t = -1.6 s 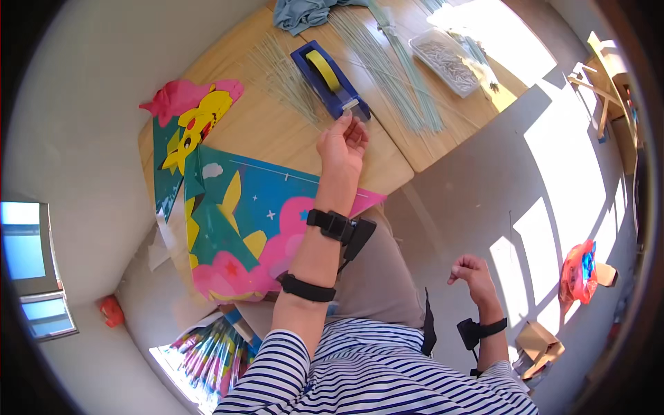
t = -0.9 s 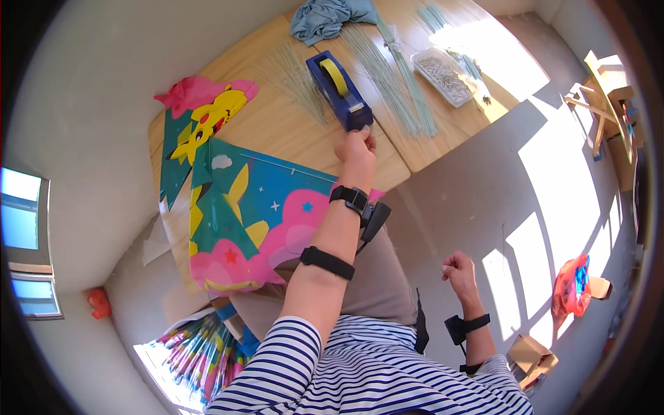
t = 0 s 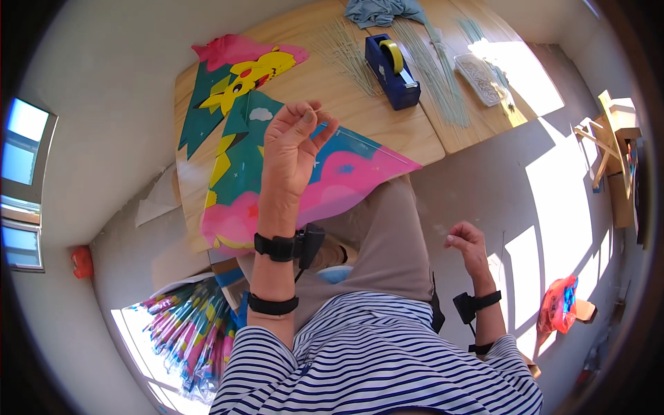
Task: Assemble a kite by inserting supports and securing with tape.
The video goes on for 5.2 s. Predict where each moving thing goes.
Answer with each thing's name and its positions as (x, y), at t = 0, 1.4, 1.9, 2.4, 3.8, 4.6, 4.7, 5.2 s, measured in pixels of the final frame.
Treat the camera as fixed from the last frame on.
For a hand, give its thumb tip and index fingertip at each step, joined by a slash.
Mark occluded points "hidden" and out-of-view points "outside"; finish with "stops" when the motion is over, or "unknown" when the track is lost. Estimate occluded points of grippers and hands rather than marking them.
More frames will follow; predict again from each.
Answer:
teal and pink Pikachu kite: (285, 174) (290, 174) (296, 176) (296, 177) (295, 184) stops
piece of clear tape: (314, 111) (223, 111) (247, 93) (252, 95) (276, 105) (279, 107) stops
left hand: (309, 110)/(307, 110) (219, 112)/(217, 109) (244, 94)/(242, 90) (250, 96)/(246, 92) (273, 104)/(271, 103) (278, 105)/(274, 104) stops
right hand: (449, 238)/(452, 237) (414, 167)/(420, 168) (414, 162)/(417, 160) (416, 163)/(419, 162) (415, 167)/(421, 167) stops

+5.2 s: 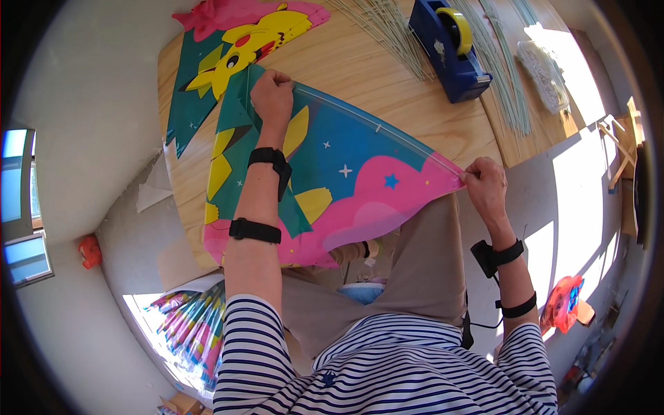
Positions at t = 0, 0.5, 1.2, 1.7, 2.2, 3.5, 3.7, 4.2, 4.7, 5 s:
teal and pink Pikachu kite: (312, 175) (313, 176) (313, 176) (305, 177) (304, 175) (302, 179) (302, 179) (299, 180) (304, 179) (305, 179)
left hand: (290, 82)/(285, 81) (282, 84)/(272, 76) (314, 113)/(296, 90) (312, 113)/(291, 86) (300, 115)/(269, 85) (296, 120)/(283, 90) stops
right hand: (465, 176)/(471, 175) (464, 176)/(471, 175) (470, 173)/(476, 172) (398, 139)/(403, 108) (427, 169)/(448, 128) unknown

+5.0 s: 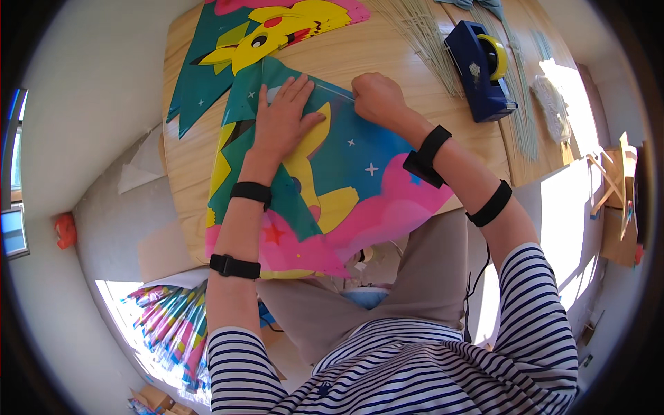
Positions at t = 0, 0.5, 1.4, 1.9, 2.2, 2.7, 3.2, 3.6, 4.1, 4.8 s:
piece of clear tape: hidden hidden hidden hidden hidden (499, 107) (494, 114) (490, 112) (465, 118) (399, 124)
left hand: (319, 116)/(311, 83) (319, 116)/(311, 84) (312, 114)/(306, 82) (335, 132)/(330, 108) (389, 237)/(387, 220) (400, 252)/(401, 235) (406, 259)/(405, 243) (401, 258)/(400, 242) (396, 247)/(394, 229) (414, 196)/(412, 173)
right hand: (360, 98)/(360, 95) (415, 115)/(412, 118) (480, 177)/(479, 178) (506, 90)/(506, 88) (498, 86)/(499, 92) (504, 115)/(498, 116) (501, 116)/(494, 118) (493, 112)/(492, 115) (464, 124)/(465, 128) (410, 123)/(410, 123)

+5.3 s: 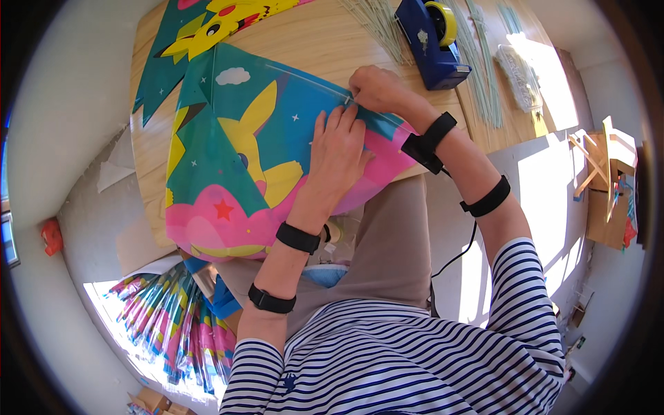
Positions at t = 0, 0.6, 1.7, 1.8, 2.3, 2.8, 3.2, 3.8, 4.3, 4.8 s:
piece of clear tape: hidden hidden hidden hidden hidden hidden hidden (450, 72) (452, 87) (444, 80)
left hand: (367, 153)/(360, 126) (368, 156)/(360, 120) (362, 154)/(355, 124) (362, 154)/(353, 126) stops
right hand: (360, 94)/(361, 94) (370, 79)/(376, 81) (385, 67)/(387, 66) (451, 53)/(455, 50) (452, 52)/(455, 61) (456, 56)/(455, 60) (461, 59)/(457, 63) (459, 72)/(454, 76) (461, 96)/(452, 95) (446, 78)/(445, 82)

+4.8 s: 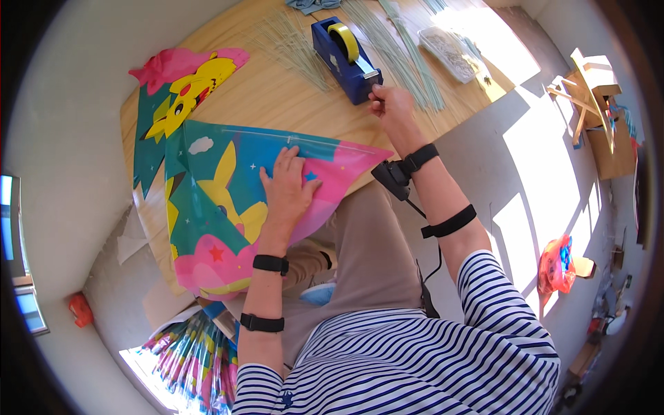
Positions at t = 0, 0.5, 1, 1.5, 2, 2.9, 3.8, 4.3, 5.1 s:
piece of clear tape: (373, 88) (316, 118) (283, 132) (285, 133) (288, 133) (289, 136) hidden hidden hidden
left hand: (316, 183)/(302, 161) (312, 185)/(299, 164) (303, 183)/(288, 164) (306, 178)/(293, 164) (311, 176)/(293, 159) (312, 176)/(294, 153) (217, 231)/(200, 213) (242, 181)/(234, 163) (220, 158)/(218, 146)
right hand: (374, 85)/(374, 89) (321, 115)/(323, 116) (288, 129)/(286, 128) (291, 129)/(290, 128) (292, 128)/(291, 124) (292, 132)/(291, 129) (322, 142)/(324, 128) (299, 154)/(290, 136) (340, 156)/(333, 135)

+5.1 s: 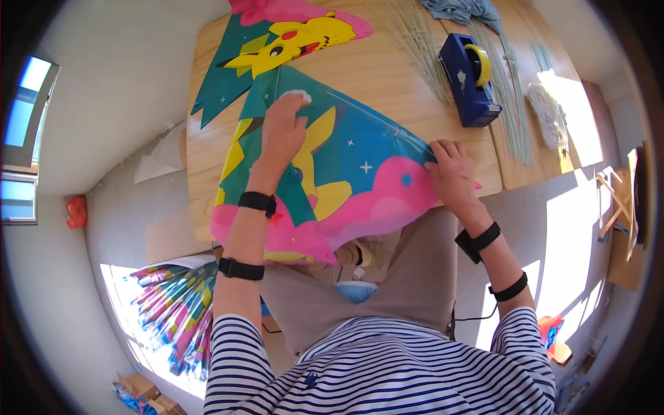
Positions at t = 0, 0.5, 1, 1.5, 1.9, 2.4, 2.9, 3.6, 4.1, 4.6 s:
teal and pink Pikachu kite: (320, 172) (316, 176) (303, 182) (304, 181) (324, 182) (336, 185) (337, 180) (331, 172) stops
left hand: (309, 119)/(311, 106) (285, 225)/(278, 209) (291, 213)/(289, 207) (293, 217)/(289, 211) (307, 207)/(294, 187) (291, 168)/(274, 144) (250, 185)/(242, 167) (367, 125)/(338, 87) unknown
right hand: (430, 167)/(433, 146) (444, 161)/(443, 154) (376, 233)/(372, 213) (379, 234)/(373, 210) (470, 180)/(464, 168) (487, 173)/(482, 165) (481, 179)/(479, 176) (370, 98)/(349, 93) (373, 98)/(355, 96) (372, 99)/(355, 98)

